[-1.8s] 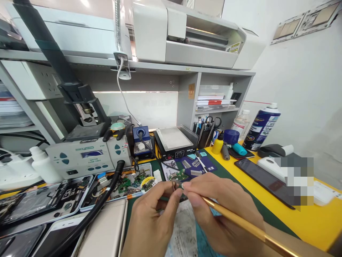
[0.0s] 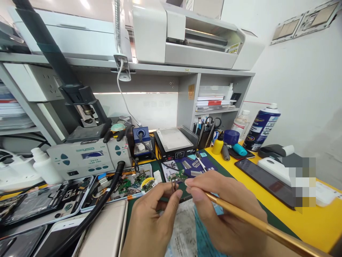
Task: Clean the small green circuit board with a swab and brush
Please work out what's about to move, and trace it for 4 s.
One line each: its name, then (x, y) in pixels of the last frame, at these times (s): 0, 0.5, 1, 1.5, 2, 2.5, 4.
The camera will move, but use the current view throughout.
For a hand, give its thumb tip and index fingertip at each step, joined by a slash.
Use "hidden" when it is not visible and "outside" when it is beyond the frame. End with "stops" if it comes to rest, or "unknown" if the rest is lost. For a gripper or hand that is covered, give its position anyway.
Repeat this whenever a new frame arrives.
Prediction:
gold-handled brush: (254, 223) (249, 222) (241, 223) (248, 204) (216, 164) (217, 165) (217, 207)
small green circuit board: (178, 181) (177, 180) (177, 181) (176, 181) (176, 182) (177, 182) (185, 222)
left hand: (180, 191)/(184, 191) (179, 190)/(184, 189) (179, 190)/(185, 189) (182, 191)/(184, 188) (182, 192)/(183, 189) (181, 192)/(183, 190) (167, 227)/(169, 247)
right hand: (196, 190)/(187, 190) (196, 191)/(185, 190) (194, 195)/(184, 192) (196, 186)/(188, 187) (199, 162)/(195, 174) (193, 164)/(191, 174) (207, 194)/(199, 196)

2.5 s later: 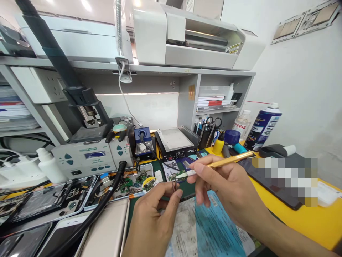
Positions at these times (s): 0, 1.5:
gold-handled brush: (216, 164) (217, 206)
small green circuit board: (177, 181) (185, 220)
left hand: (181, 191)/(184, 189) (167, 224)/(170, 244)
right hand: (193, 163)/(191, 173) (208, 194)/(199, 195)

